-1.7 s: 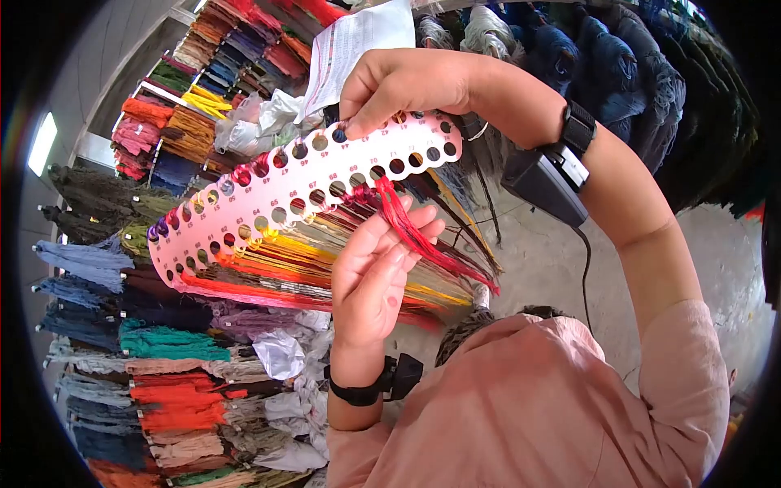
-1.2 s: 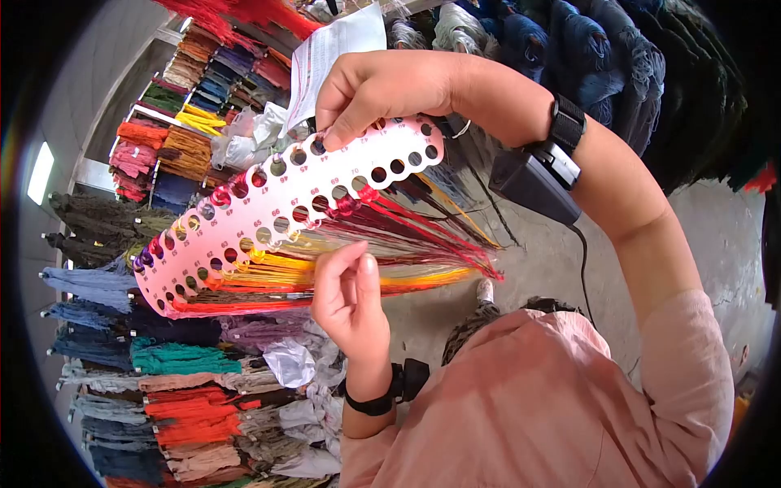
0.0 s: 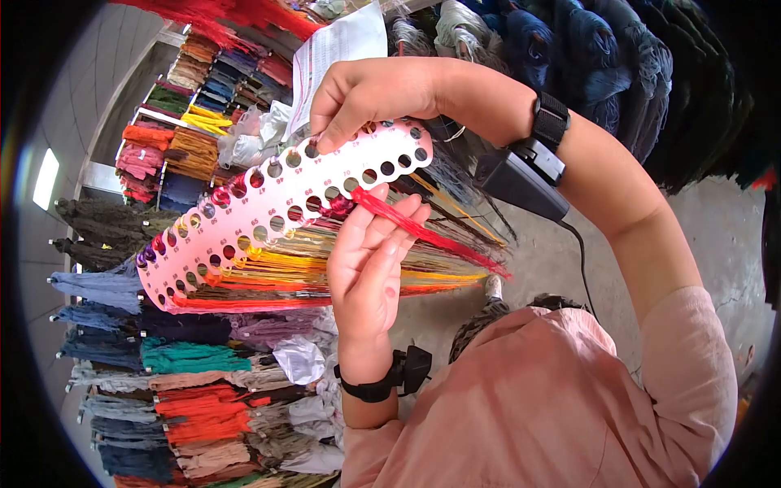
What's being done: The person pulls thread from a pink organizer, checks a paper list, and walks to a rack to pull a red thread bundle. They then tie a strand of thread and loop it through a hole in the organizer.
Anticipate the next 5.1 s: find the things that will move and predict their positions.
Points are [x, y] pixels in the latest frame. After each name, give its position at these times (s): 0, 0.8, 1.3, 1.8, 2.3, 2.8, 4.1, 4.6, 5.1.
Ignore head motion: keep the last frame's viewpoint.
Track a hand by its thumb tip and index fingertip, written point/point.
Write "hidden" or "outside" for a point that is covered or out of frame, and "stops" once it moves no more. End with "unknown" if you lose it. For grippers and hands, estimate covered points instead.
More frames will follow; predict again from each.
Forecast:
pink thread organizer: [283, 205] [300, 199] [328, 211] [471, 184] [472, 173] [484, 187] [516, 256] [397, 179] [488, 210]
printed paper list: [336, 49] [336, 49] [336, 49] [336, 49] [336, 49] [297, 73] [314, 327] [424, 283] [510, 309]
red thread bundle: [421, 229] [462, 235] [500, 249] [541, 231] [516, 212] hidden hidden hidden hidden
left hand: [390, 240]/[379, 187] [447, 242]/[407, 181] [488, 305]/[484, 256] [327, 213]/[340, 217] [253, 116]/[267, 116] [289, 93]/[297, 90] [327, 368]/[325, 362] [375, 325]/[375, 313] [430, 328]/[443, 333]
right hand: [321, 157]/[327, 158] [349, 147]/[355, 152] [428, 157]/[431, 162] [543, 187]/[540, 188] [526, 183]/[527, 184] [527, 208]/[522, 205] [546, 255]/[535, 249] [488, 264]/[478, 276] [526, 338]/[524, 335]

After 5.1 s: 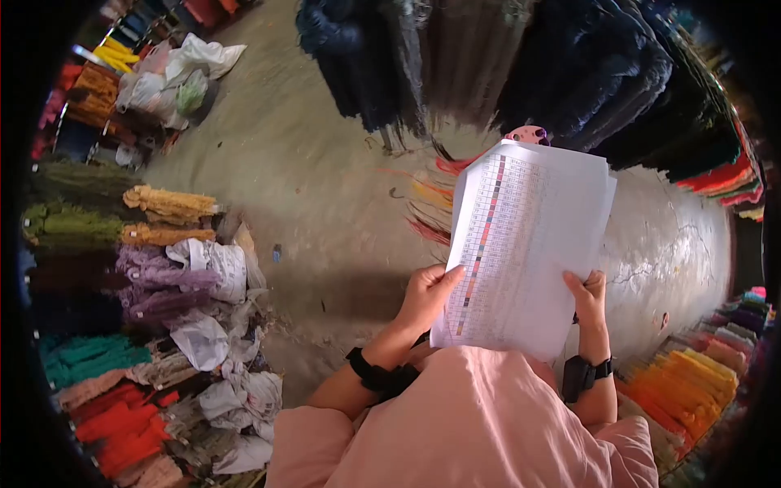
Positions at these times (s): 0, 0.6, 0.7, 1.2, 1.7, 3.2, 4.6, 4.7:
pink thread organizer: [527, 135] [611, 139] [615, 140] [636, 161] [643, 123] [609, 83] stops
printed paper list: [525, 246] [582, 223] [587, 222] [599, 238] [593, 213] [596, 187] stops
thin red thread strand: hidden [325, 112] [307, 19] hidden hidden hidden hidden hidden
left hand: [458, 269]/[467, 276] outside/[252, 9] unknown
right hand: [567, 271]/[561, 270] [624, 244]/[620, 246] [627, 241]/[625, 243] [634, 260]/[632, 261] [642, 243]/[638, 240] [641, 229]/[635, 230] stops

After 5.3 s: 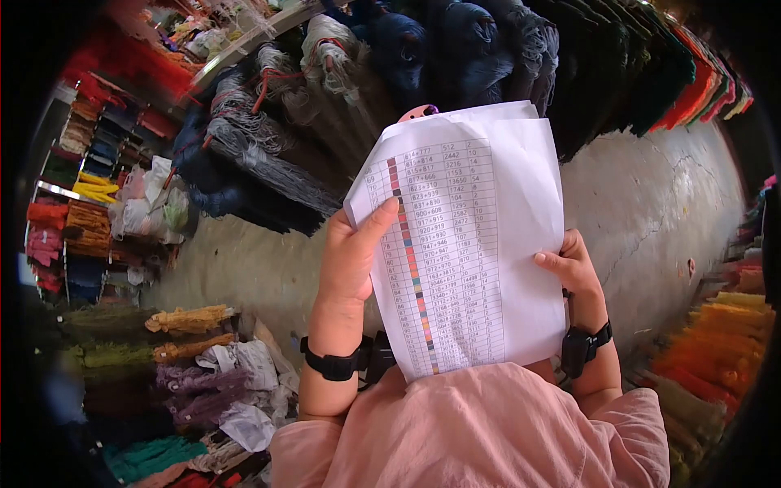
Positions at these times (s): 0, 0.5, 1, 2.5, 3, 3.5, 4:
pink thread organizer: [419, 112] [400, 113] [402, 114] [516, 176] stops
printed paper list: [464, 238] [455, 238] [448, 242] [338, 238] [324, 240] [326, 228] hidden
left hand: [391, 205]/[401, 194] [379, 207]/[387, 195] [373, 207]/[381, 196] [249, 216]/[257, 200] [237, 220]/[247, 204] [239, 209]/[251, 193] unknown
right hand: [536, 257]/[533, 258] [528, 250]/[525, 251] [524, 257]/[522, 259] [562, 240]/[558, 243] [555, 247]/[552, 245] stops

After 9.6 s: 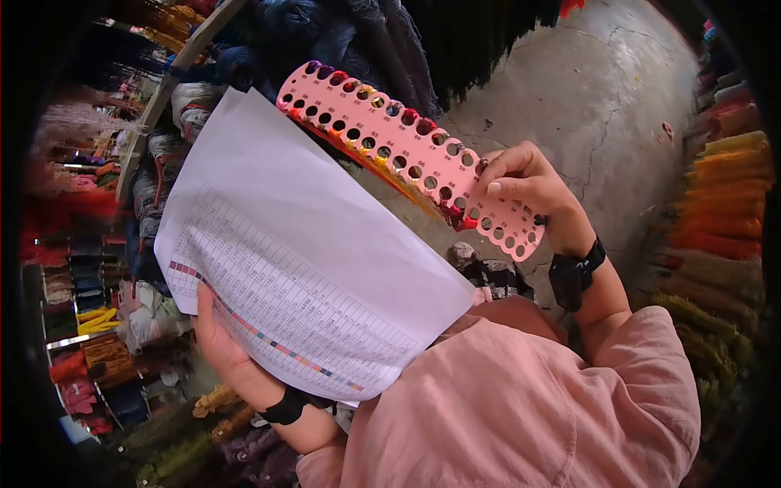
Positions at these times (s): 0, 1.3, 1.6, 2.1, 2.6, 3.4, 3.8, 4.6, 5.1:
pink thread organizer: [410, 152] [411, 127] [407, 113] [386, 129] [368, 120] [339, 84] [313, 21] outside outside
printed paper list: [303, 253] [307, 250] [306, 244] [281, 267] [283, 272] [269, 256] [234, 252] [180, 212] [142, 186]
red thread bundle: [464, 224] [473, 201] [472, 189] [448, 228] [436, 231] [429, 198] [403, 161] [350, 15] [359, 35]
left hand: [203, 287]/[208, 262] [200, 287]/[212, 258] [202, 281]/[212, 257] [186, 313]/[185, 295] [189, 321]/[191, 304] [180, 320]/[182, 303] [144, 309]/[148, 288] [103, 238]/[111, 233] [279, 126]/[278, 110]
right hand: [488, 194]/[481, 191] [497, 163]/[486, 163] [492, 149]/[486, 154] [477, 179]/[481, 180] [468, 182]/[471, 173] [458, 123]/[456, 127] [431, 39]/[436, 54] outside outside

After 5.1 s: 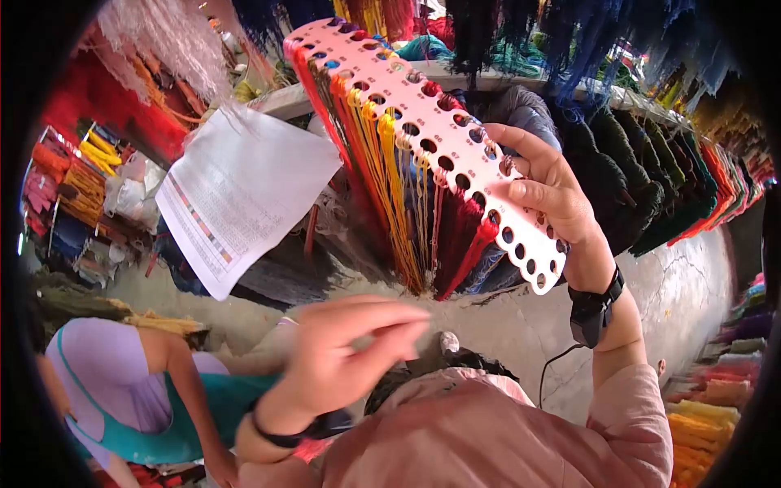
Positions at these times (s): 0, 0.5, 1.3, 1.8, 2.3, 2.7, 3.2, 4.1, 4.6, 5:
pink thread organizer: [434, 138] [424, 146] [420, 142] [424, 144] [425, 145] [429, 148] [432, 151] [433, 153] [448, 162] [448, 154]
red thread bundle: [466, 260] [475, 260] [453, 247] [415, 274] [393, 300] [452, 264] [457, 270] [430, 248] [315, 349] [310, 351]
left hand: [394, 320]/[397, 303] [467, 252]/[477, 240] [417, 248]/[433, 238] [353, 315]/[368, 313] [279, 406]/[276, 403] [303, 354]/[301, 339] [445, 255]/[456, 237] [395, 256]/[401, 256] [241, 415]/[246, 412] [263, 389]/[263, 385]
right hand: [507, 186]/[483, 130] [502, 194]/[475, 140] [491, 192]/[469, 139] [490, 189]/[470, 138] [485, 186]/[468, 138] [483, 186]/[469, 136] [490, 192]/[473, 140] [490, 196]/[471, 144] [493, 176]/[476, 140] [492, 164]/[484, 140]

